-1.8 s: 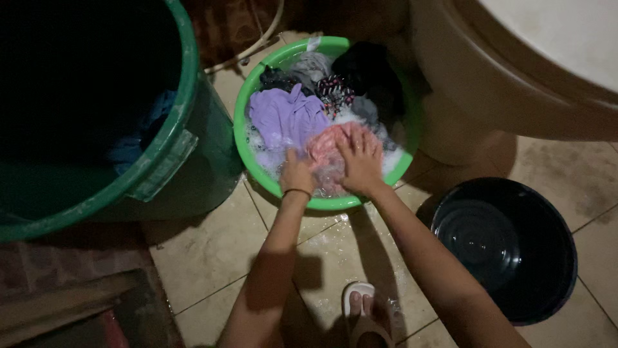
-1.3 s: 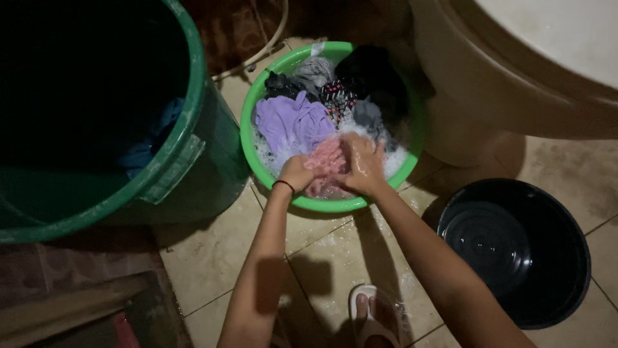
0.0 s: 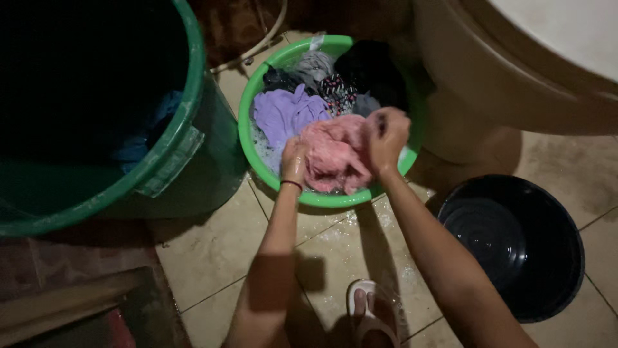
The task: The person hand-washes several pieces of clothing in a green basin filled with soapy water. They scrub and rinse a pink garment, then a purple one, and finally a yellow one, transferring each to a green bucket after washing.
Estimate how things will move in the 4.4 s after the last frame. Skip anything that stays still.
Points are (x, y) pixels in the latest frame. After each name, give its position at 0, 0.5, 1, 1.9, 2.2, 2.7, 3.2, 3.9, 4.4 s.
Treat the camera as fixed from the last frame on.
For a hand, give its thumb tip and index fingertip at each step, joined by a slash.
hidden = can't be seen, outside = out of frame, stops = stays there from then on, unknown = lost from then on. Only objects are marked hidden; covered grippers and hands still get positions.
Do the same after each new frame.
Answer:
pink garment: (337, 152) (341, 154) (325, 153) (345, 143) (330, 140) (330, 156) (350, 159) (330, 137) (316, 136)
left hand: (312, 137)/(311, 138) (319, 172)/(309, 172) (282, 136)/(298, 132) (296, 125)/(316, 124) (317, 158)/(306, 149) (310, 145)/(307, 148) (340, 137)/(338, 135) (300, 139)/(301, 139) (325, 172)/(320, 169)
right hand: (371, 125)/(374, 122) (340, 185)/(340, 174) (346, 134)/(340, 143) (385, 108)/(379, 116) (357, 150)/(366, 117) (346, 159)/(348, 148) (317, 139)/(313, 149) (387, 103)/(391, 104) (340, 180)/(339, 154)

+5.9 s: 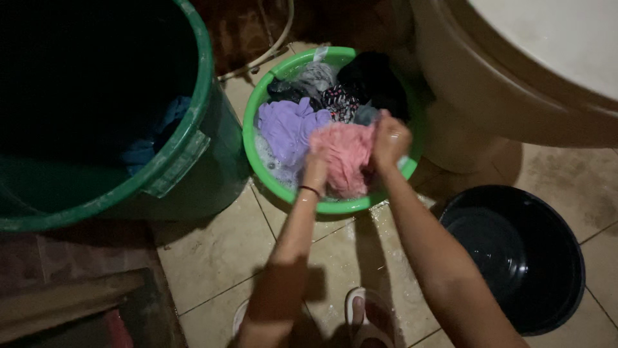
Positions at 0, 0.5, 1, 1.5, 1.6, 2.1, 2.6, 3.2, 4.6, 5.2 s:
pink garment: (345, 155) (328, 156) (332, 138) (334, 158) (334, 159) (339, 152) (330, 161) (324, 152) (325, 162) (311, 159)
left hand: (323, 146)/(314, 138) (324, 178)/(314, 173) (310, 110)/(324, 114) (317, 142)/(324, 161) (324, 145)/(330, 166) (303, 154)/(294, 142) (316, 168)/(316, 164) (332, 152)/(329, 149) (322, 172)/(321, 170) (303, 140)/(312, 135)
right hand: (380, 112)/(380, 128) (338, 180)/(345, 157) (355, 146)/(359, 134) (326, 137)/(322, 150) (340, 124)/(339, 139) (386, 136)/(400, 133) (337, 184)/(343, 156) (310, 155)/(304, 156) (336, 188)/(336, 174) (313, 164)/(312, 154)

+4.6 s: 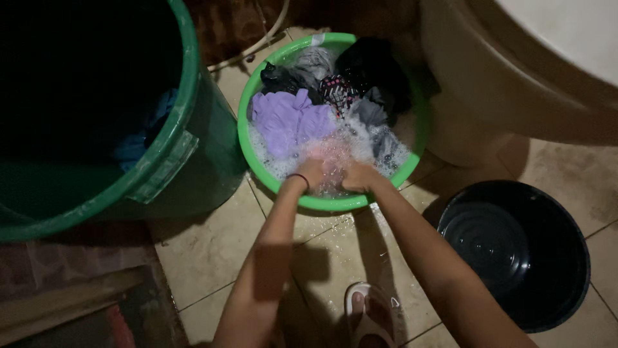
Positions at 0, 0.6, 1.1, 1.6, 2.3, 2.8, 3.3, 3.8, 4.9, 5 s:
pink garment: (329, 159) (314, 159) (331, 153) (331, 147) (338, 149) (333, 157) (336, 155) (321, 166) (337, 156) (336, 153)
left hand: (326, 170)/(325, 168) (306, 139)/(315, 133) (325, 139)/(330, 133) (328, 166)/(313, 157) (293, 129)/(306, 124) (316, 138)/(321, 135) (323, 124)/(323, 120) (308, 138)/(323, 135) (323, 161)/(308, 135) (332, 171)/(321, 139)
right hand: (340, 187)/(341, 172) (315, 166)/(315, 155) (338, 129)/(338, 126) (347, 162)/(362, 127) (375, 134)/(363, 136) (313, 157)/(315, 150) (339, 189)/(347, 142) (306, 173)/(310, 165) (349, 160)/(357, 130) (334, 168)/(350, 134)

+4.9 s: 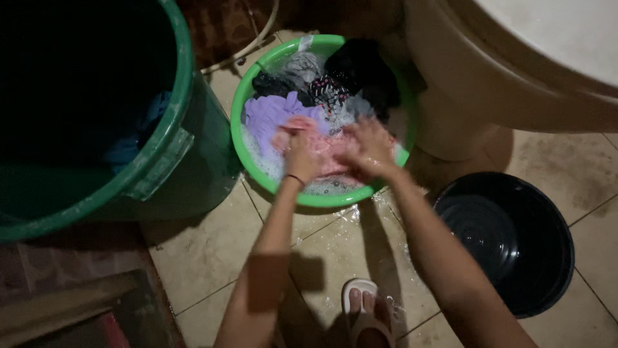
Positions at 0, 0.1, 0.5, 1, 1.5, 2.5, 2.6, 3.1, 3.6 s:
pink garment: (330, 150) (330, 148) (322, 151) (318, 146) (312, 145) (328, 131) (326, 131) (319, 126) (295, 148)
left hand: (317, 156)/(302, 131) (326, 166)/(314, 135) (318, 161)/(317, 140) (284, 135)/(295, 125) (311, 131)/(314, 126) (313, 166)/(298, 136) (308, 157)/(298, 134) (264, 114)/(270, 116) (290, 129)/(298, 118)
right hand: (342, 153)/(349, 124) (328, 162)/(342, 129) (336, 179)/(335, 158) (351, 133)/(343, 131) (316, 128)/(315, 132) (330, 181)/(340, 129) (344, 180)/(337, 131) (375, 123)/(371, 112) (292, 153)/(292, 142)

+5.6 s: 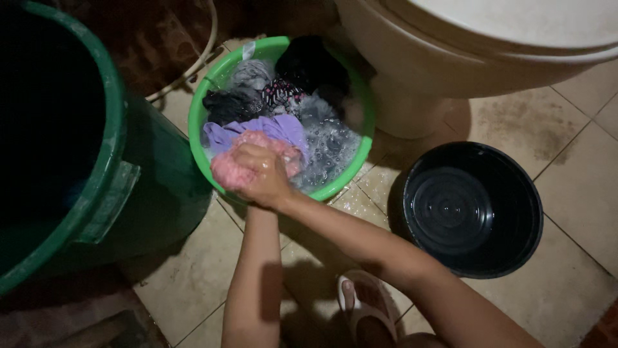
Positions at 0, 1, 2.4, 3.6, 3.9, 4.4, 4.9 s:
pink garment: (249, 162) (274, 159) (276, 138) (290, 167) (286, 157) (290, 131) (304, 156)
left hand: (251, 154)/(238, 151) (278, 171)/(266, 152) (271, 139)/(280, 139) (276, 139)/(275, 139) (286, 165)/(276, 144) (238, 130)/(240, 112) (287, 179)/(286, 174)
right hand: (233, 187)/(234, 168) (294, 176)/(282, 147) (284, 120)/(273, 116) (305, 178)/(297, 137) (304, 124)/(296, 118) (334, 99)/(324, 97) (308, 175)/(296, 149)

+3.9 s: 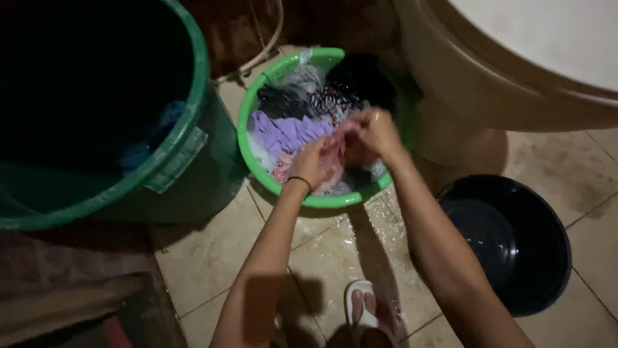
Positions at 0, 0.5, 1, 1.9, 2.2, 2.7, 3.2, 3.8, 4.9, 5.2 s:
pink garment: (330, 153) (343, 129) (342, 156) (329, 120) (324, 121) (349, 117) (335, 123) (329, 129) hidden hidden
left hand: (328, 161)/(322, 140) (297, 118)/(302, 103) (322, 176)/(320, 171) (310, 117)/(332, 112) (289, 106)/(305, 97) (337, 99)/(341, 111) (335, 109)/(342, 113) (336, 111)/(340, 119) (200, 38)/(172, 30) (272, 61)/(251, 43)
right hand: (354, 124)/(347, 118) (389, 105)/(380, 102) (344, 175)/(337, 148) (335, 119)/(339, 100) (337, 129)/(343, 104) (366, 100)/(349, 93) (324, 122)/(330, 116) (313, 129)/(322, 123) (319, 170)/(325, 134) (330, 168)/(334, 129)

